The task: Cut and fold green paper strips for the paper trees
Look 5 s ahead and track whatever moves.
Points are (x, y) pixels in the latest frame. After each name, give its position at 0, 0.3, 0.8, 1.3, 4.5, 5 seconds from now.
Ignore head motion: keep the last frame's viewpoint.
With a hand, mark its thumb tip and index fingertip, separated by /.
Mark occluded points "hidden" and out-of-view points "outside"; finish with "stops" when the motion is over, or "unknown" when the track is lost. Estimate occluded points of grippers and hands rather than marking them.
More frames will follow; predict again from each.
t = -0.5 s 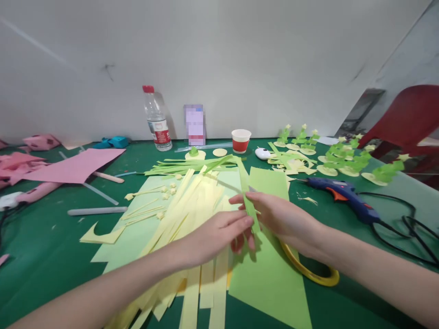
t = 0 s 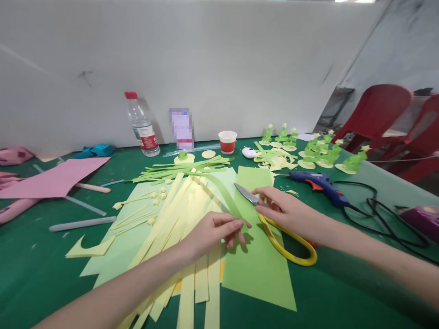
green paper strips: (225, 192) (226, 194) (206, 207) (192, 200) (208, 203) (209, 194)
left hand: (247, 224)/(248, 244) (249, 228)/(244, 245) (250, 232)/(245, 236) (238, 207)/(235, 215) (247, 231)/(249, 220) (238, 216)/(240, 211)
right hand: (255, 209)/(250, 199) (290, 231)/(274, 211) (298, 244)/(279, 212) unknown

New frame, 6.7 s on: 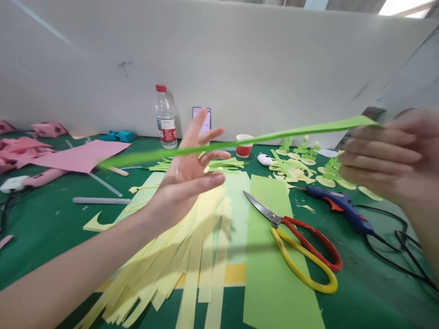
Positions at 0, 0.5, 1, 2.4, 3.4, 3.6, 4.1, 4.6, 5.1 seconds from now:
green paper strips: (244, 143) (247, 250) (222, 239) (262, 232) (261, 228) (261, 232) (254, 224) (251, 221) (252, 225)
left hand: (229, 179)/(218, 116) (267, 220)/(259, 218) (242, 202)/(252, 218) (249, 201)/(238, 227) (244, 199)/(243, 224) (244, 198)/(248, 219) (244, 200)/(238, 223) (231, 182)/(234, 203) (241, 197)/(238, 219)
right hand: (382, 137)/(403, 155) (258, 187)/(282, 188) (256, 180)/(279, 190) (246, 186)/(257, 199) (250, 187)/(267, 207) (251, 186)/(266, 207) (247, 190)/(260, 210) (245, 191)/(251, 211) (249, 190)/(258, 211)

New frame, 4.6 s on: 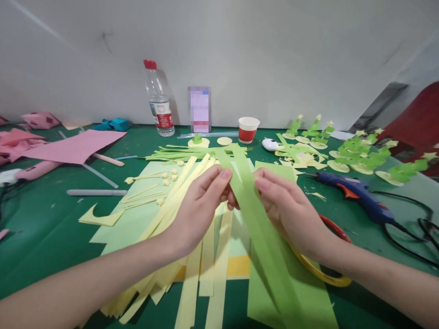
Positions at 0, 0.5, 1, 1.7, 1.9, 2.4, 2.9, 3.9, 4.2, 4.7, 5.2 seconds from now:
green paper strips: (255, 215) (257, 220) (253, 219) (255, 221) (253, 216) (250, 205) (261, 213) (252, 200) (251, 199) (255, 194) (249, 186)
left hand: (231, 170)/(234, 193) (243, 186)/(240, 212) (249, 198)/(238, 224) (252, 202)/(240, 234) (249, 196)/(232, 230) (245, 190)/(238, 224) (247, 195)/(242, 227) (234, 180)/(236, 206) (244, 186)/(240, 212) (237, 184)/(239, 203) (239, 189)/(238, 217)
right hand: (248, 179)/(256, 203) (252, 178)/(264, 203) (246, 183)/(262, 205) (244, 193)/(270, 216) (246, 190)/(266, 220) (246, 188)/(260, 211) (251, 181)/(261, 207) (255, 172)/(259, 198) (248, 180)/(255, 198) (255, 176)/(261, 202) (246, 184)/(258, 203)

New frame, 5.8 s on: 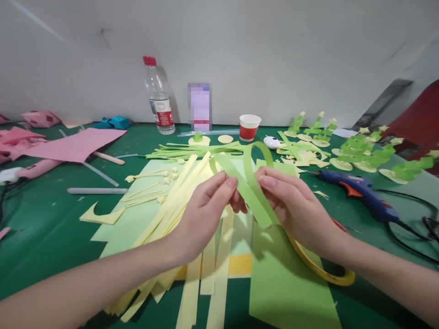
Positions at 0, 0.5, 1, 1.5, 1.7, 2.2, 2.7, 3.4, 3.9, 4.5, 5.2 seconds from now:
green paper strips: (251, 187) (243, 176) (244, 180) (246, 176) (244, 177) (237, 170) (273, 163) (212, 135) (203, 145) (213, 140) (213, 140)
left hand: (235, 177)/(238, 204) (246, 189)/(239, 215) (239, 180)/(236, 210) (241, 184)/(236, 213) (246, 189)/(246, 215) (256, 201)/(248, 218) (234, 188)/(228, 209) (166, 135)/(165, 147) (172, 153)/(172, 151) (174, 151)/(171, 155) (213, 255)/(232, 258)
right hand: (252, 179)/(262, 204) (242, 186)/(258, 201) (245, 184)/(257, 204) (265, 171)/(269, 195) (253, 178)/(256, 191) (243, 189)/(244, 183) (287, 169)/(273, 137) (244, 121)/(240, 124) (226, 140)/(231, 134) (267, 183)/(266, 175) (278, 218)/(272, 206)

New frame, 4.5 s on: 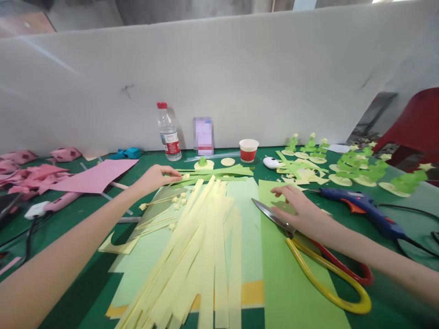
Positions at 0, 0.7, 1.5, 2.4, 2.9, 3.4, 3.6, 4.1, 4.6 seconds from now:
red and yellow scissors: (295, 238) (295, 238) (295, 238) (295, 238) (295, 238) (295, 238) (300, 232) (332, 211) (314, 217)
green paper sheet: (283, 254) (283, 254) (283, 254) (283, 254) (283, 254) (284, 252) (288, 250) (271, 245) (251, 238)
left hand: (184, 178)/(181, 181) (226, 281)/(244, 284) (263, 204)/(260, 201) (286, 168)/(283, 163) (287, 170)/(286, 167) (275, 180)/(271, 178) (273, 176)/(269, 175) unknown
right hand: (270, 204)/(269, 196) (285, 240)/(279, 227) (308, 248)/(297, 234) (309, 249)/(300, 235) (308, 249)/(300, 235) (308, 248)/(299, 231) (312, 248)/(304, 228) (341, 225)/(332, 223) (324, 223)/(319, 219)

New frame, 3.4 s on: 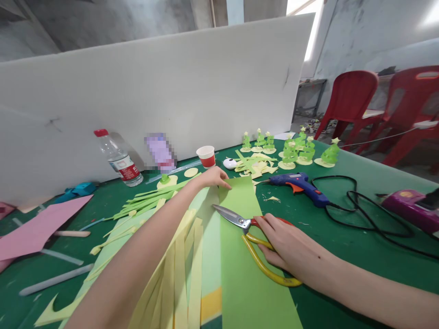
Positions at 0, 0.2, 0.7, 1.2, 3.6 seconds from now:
red and yellow scissors: (252, 230) (254, 228) (276, 200) (264, 210) (256, 218)
green paper sheet: (244, 251) (246, 249) (225, 251) (199, 254) (201, 270)
right hand: (261, 242)/(253, 227) (263, 240)/(256, 223) (282, 211)/(278, 211) (270, 213)/(269, 210) (225, 168)/(221, 169)

